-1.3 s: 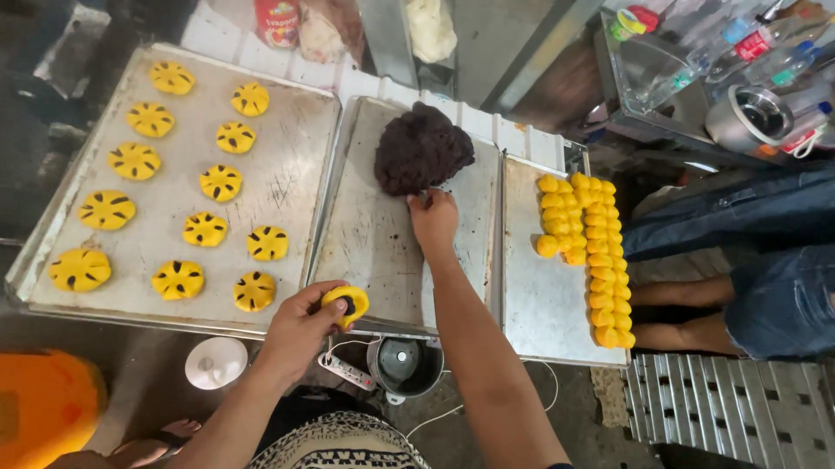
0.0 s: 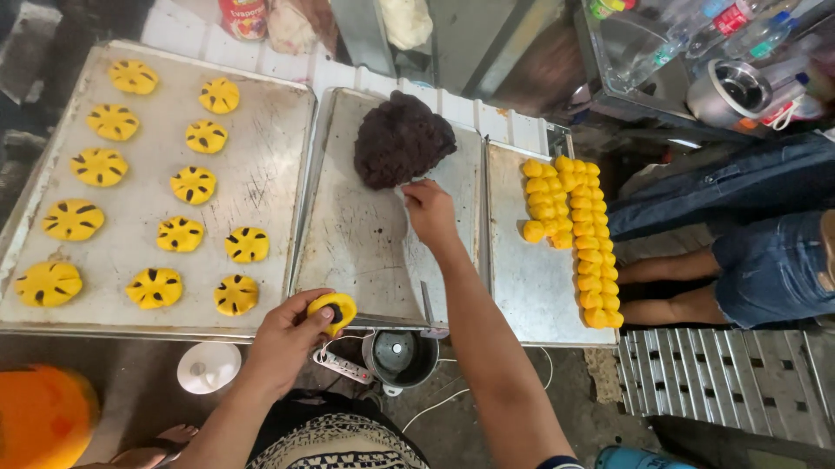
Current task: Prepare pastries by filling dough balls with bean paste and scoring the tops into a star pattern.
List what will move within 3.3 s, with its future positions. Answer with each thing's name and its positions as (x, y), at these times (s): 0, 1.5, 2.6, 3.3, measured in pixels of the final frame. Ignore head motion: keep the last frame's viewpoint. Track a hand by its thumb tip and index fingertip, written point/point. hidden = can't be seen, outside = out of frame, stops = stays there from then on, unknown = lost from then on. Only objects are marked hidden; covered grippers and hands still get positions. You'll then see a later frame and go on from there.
yellow dough piece with bean paste filling: (333, 310) (340, 294) (376, 303) (409, 296)
pinch of dark bean paste: (408, 198) (382, 239) hidden hidden
left hand: (327, 316)/(333, 295) (340, 292)/(337, 275) (375, 305)/(383, 287) (393, 309)/(407, 281)
right hand: (406, 205)/(401, 195) (381, 248)/(376, 236) (387, 311)/(385, 293) (413, 318)/(416, 281)

